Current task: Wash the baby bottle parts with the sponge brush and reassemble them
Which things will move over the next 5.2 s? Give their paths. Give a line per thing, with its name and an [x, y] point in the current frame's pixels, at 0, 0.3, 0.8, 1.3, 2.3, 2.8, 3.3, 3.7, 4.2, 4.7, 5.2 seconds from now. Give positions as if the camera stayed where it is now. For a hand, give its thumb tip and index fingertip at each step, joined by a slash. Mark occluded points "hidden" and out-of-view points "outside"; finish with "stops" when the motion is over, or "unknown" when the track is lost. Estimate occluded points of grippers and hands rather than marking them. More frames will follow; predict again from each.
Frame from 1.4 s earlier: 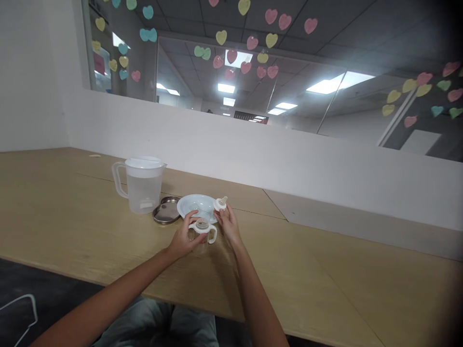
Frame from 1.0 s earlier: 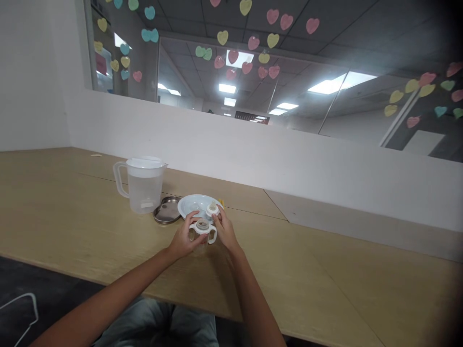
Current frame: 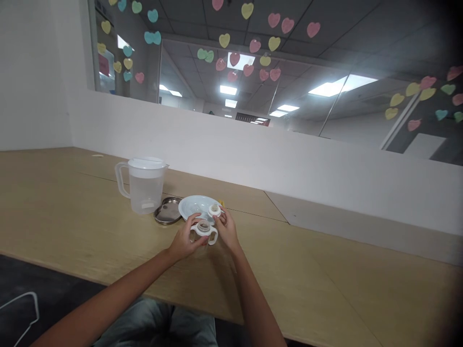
clear silicone nipple: [215, 206] [215, 207] [222, 204] [229, 214] [227, 217] [227, 214] hidden hidden hidden hidden hidden
right hand: [214, 215]/[217, 206] [214, 216]/[217, 206] [221, 213]/[227, 207] [219, 214]/[228, 211] [217, 215]/[223, 217] [220, 215]/[224, 209] [219, 219]/[218, 204] [218, 220]/[222, 208] [218, 218]/[219, 215] [212, 218]/[210, 215] [213, 218]/[208, 216]

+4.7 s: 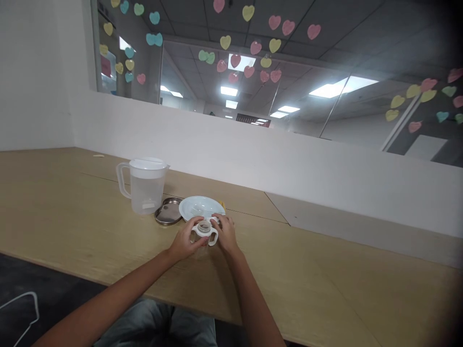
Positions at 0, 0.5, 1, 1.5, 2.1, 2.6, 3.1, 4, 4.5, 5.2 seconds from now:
clear plastic pitcher with white lid: [148, 186] [148, 186] [148, 186] [148, 186] [148, 185] [172, 188] [172, 192] [161, 186] [156, 186] [147, 186]
left hand: [206, 237]/[204, 220] [206, 236]/[203, 219] [206, 237]/[202, 216] [148, 188]/[135, 181] [130, 183]/[131, 185] [158, 172]/[158, 174] [160, 173]/[161, 173] [143, 176]/[142, 179] unknown
right hand: [212, 219]/[211, 216] [214, 219]/[208, 217] [213, 220]/[208, 222] [213, 219]/[210, 222] [213, 219]/[210, 224] [212, 219]/[210, 224] [212, 219]/[210, 224] [212, 220]/[211, 225] [213, 220]/[211, 225] [231, 216]/[228, 212]

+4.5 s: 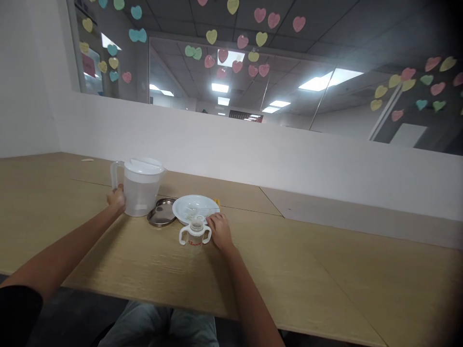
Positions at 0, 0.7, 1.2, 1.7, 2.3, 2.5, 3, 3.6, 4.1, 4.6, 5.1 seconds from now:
clear plastic pitcher with white lid: [147, 187] [138, 187] stops
yellow sponge brush with green handle: [218, 202] [218, 202] [218, 202] [215, 199] [211, 193] [208, 195] [231, 194] [212, 196] [210, 196] [211, 198] [195, 206]
clear silicone nipple: hidden hidden hidden hidden [199, 191] [201, 191] [204, 191] [200, 192] [201, 191] [202, 189] [186, 180]
right hand: [207, 218]/[206, 223] [225, 213]/[222, 208] [216, 227]/[214, 223] unknown

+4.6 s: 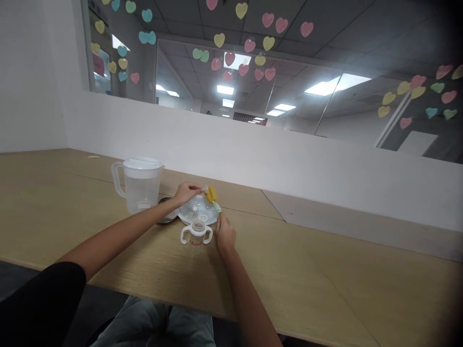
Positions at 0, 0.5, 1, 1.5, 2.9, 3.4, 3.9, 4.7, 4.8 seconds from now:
yellow sponge brush with green handle: [213, 200] [198, 206] [204, 202] [205, 201] [208, 200] [210, 195] stops
clear silicone nipple: [205, 190] [190, 180] [175, 199] hidden hidden hidden hidden hidden hidden
clear dome bottle cap: [193, 209] [193, 209] [193, 209] [192, 206] [201, 193] [185, 178] [170, 200] hidden hidden
left hand: [203, 191]/[203, 189] [191, 179]/[191, 180] [174, 199]/[173, 201] [187, 207]/[195, 203] [205, 199]/[202, 188] [188, 181]/[182, 173] [169, 202]/[170, 192] [175, 199]/[179, 193] [186, 203]/[191, 202]
right hand: [219, 219]/[218, 218] [211, 221]/[208, 216] [215, 218]/[213, 213] [216, 218]/[213, 213] [219, 218]/[216, 214] [219, 216]/[218, 212] [223, 216]/[220, 212] stops

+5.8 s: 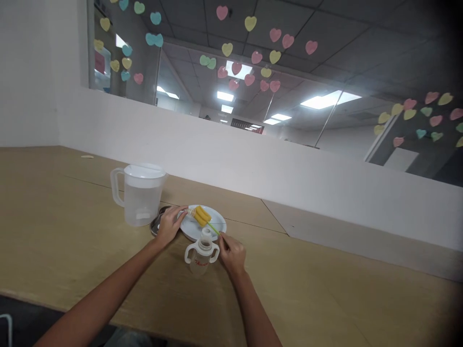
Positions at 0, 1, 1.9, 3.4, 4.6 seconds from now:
yellow sponge brush with green handle: [206, 221] [214, 212] [208, 222] [210, 215] [209, 213]
white screw collar ring: hidden hidden [194, 211] [171, 225] [171, 228]
bottle straw with white end: [190, 214] [161, 226] stops
left hand: [185, 212]/[188, 208] [204, 224]/[203, 225] [193, 214]/[192, 210] [171, 227]/[173, 218] [204, 263]/[200, 229]

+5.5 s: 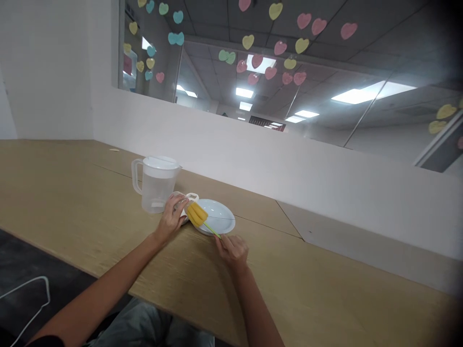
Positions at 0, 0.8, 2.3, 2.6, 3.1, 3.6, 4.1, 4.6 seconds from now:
clear baby bottle with white handles: [183, 204] [185, 206] [214, 245] [214, 247] [213, 244] [212, 249] stops
yellow sponge brush with green handle: [201, 220] [200, 219] [236, 220] [237, 221] [237, 216] stops
left hand: [184, 212]/[189, 200] [189, 215]/[195, 204] [218, 255]/[217, 224] [218, 256]/[217, 228] [218, 254]/[216, 226] [186, 203]/[181, 203] [184, 208]/[179, 216] [177, 210]/[180, 207]
right hand: [216, 235]/[220, 241] [211, 234]/[214, 241] [231, 238]/[233, 238] [232, 238]/[232, 240] [235, 224]/[236, 218] [229, 225]/[231, 219] [232, 224]/[235, 216] [239, 225]/[240, 227]

